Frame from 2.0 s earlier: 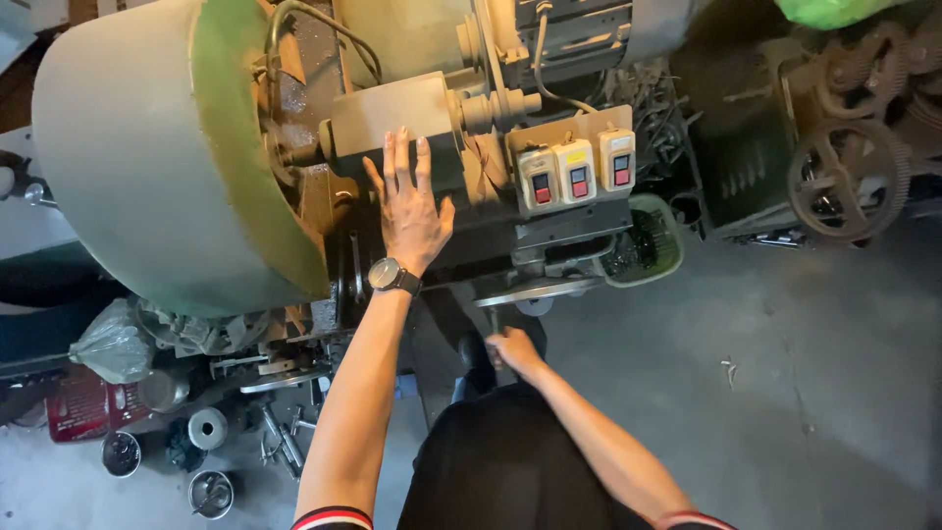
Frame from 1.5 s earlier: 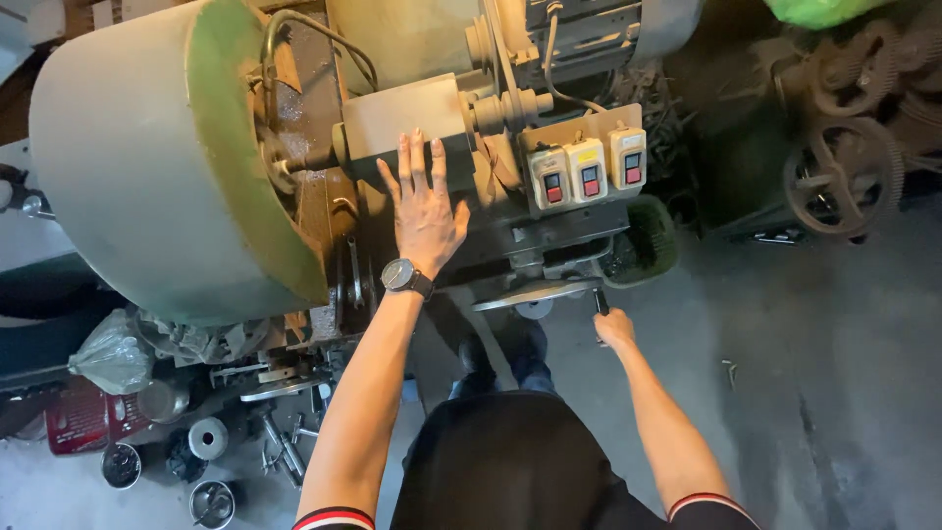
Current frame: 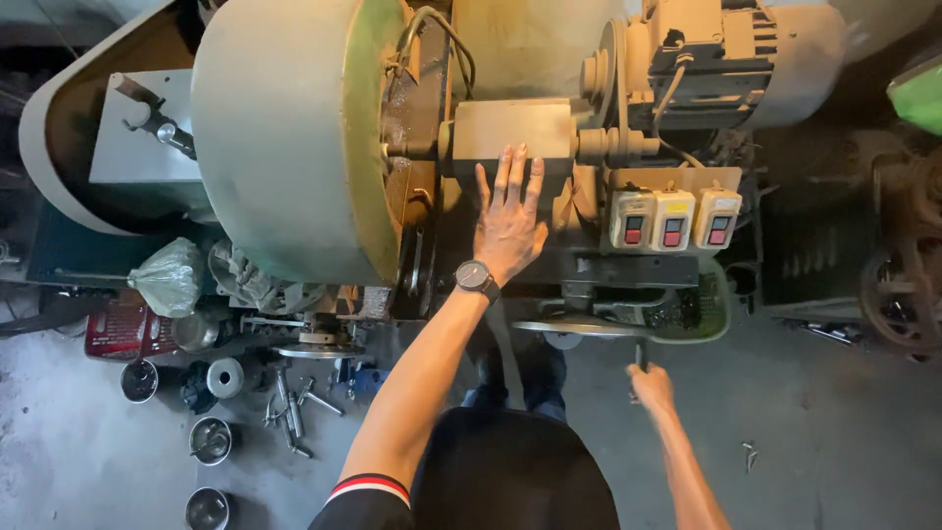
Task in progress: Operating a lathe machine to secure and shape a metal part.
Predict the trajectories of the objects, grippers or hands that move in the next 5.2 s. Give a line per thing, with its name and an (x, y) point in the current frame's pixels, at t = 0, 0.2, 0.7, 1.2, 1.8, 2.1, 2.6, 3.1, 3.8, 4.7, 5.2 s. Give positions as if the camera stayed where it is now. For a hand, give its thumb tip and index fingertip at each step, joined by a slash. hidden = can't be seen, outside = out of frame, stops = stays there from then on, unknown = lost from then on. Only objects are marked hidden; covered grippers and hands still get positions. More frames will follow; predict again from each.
metal handwheel with crank handle: (580, 328) (589, 329) (594, 329) (589, 328) (596, 327) (589, 323) (553, 340) stops
left hand: (545, 229)/(536, 157) (542, 229)/(530, 157) (535, 225)/(528, 156) (542, 229)/(536, 157) (537, 223)/(529, 158) (539, 221)/(531, 156) (546, 236)/(539, 167) (557, 237)/(548, 170) (548, 236)/(548, 175) (455, 332)/(444, 301) (441, 337)/(429, 309)
right hand: (628, 368)/(629, 378) (557, 363)/(560, 373) (540, 366)/(541, 372) (629, 365)/(631, 371) (513, 361)/(518, 371) (577, 369)/(577, 375) (601, 372)/(610, 381) (613, 407)/(608, 410) (593, 375)/(591, 365) (400, 140)/(403, 127) (375, 140)/(387, 128)

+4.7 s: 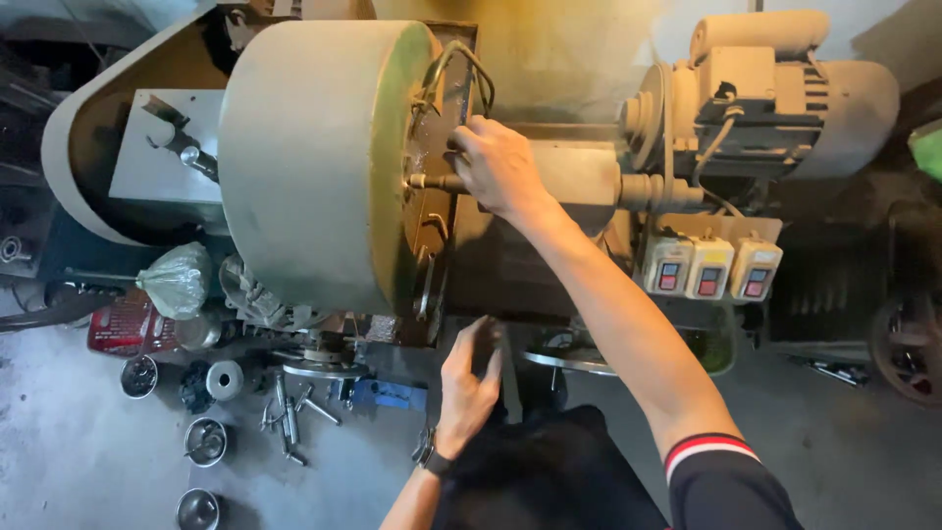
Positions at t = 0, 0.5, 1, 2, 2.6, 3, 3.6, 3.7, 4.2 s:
left hand: (496, 352)/(487, 319) (480, 355)/(469, 326) (477, 354)/(465, 327) (481, 356)/(469, 330) (561, 348)/(557, 316) (626, 321)/(629, 289) (646, 300)/(665, 262) (651, 301)/(670, 261) (658, 319)/(672, 273)
right hand: (453, 156)/(457, 143) (420, 152)/(433, 141) (420, 154)/(436, 140) (451, 173)/(473, 176) (577, 303)/(586, 311) (686, 335)/(693, 329) (681, 322)/(716, 274) (681, 321)/(716, 272) (690, 319)/(721, 275)

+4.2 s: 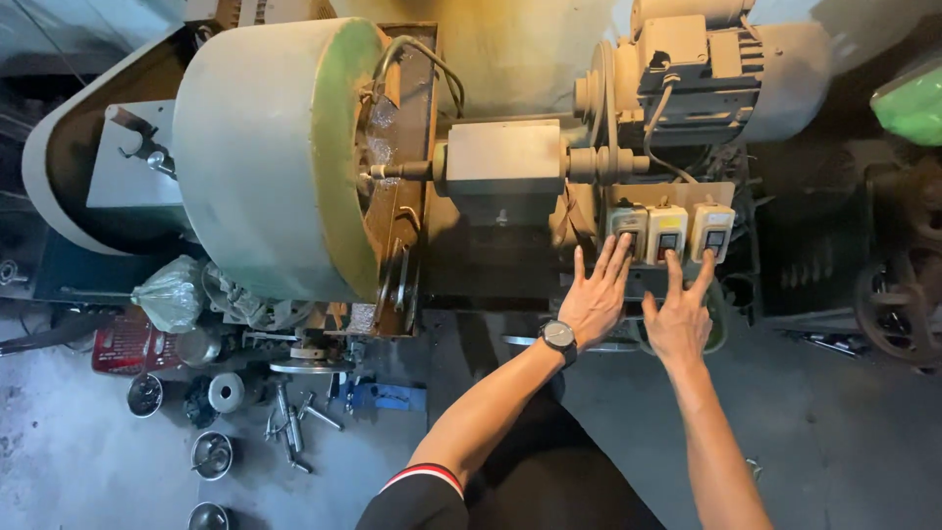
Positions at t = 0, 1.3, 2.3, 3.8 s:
gray-green rounded chuck guard: (277, 162) outside (307, 11) (307, 11)
left hand: (615, 297)/(624, 251) outside (484, 348)/(483, 307) (526, 392)/(523, 360)
right hand: (645, 295)/(671, 250) (386, 341)/(387, 327) (560, 383)/(570, 387) (517, 352)/(513, 355)

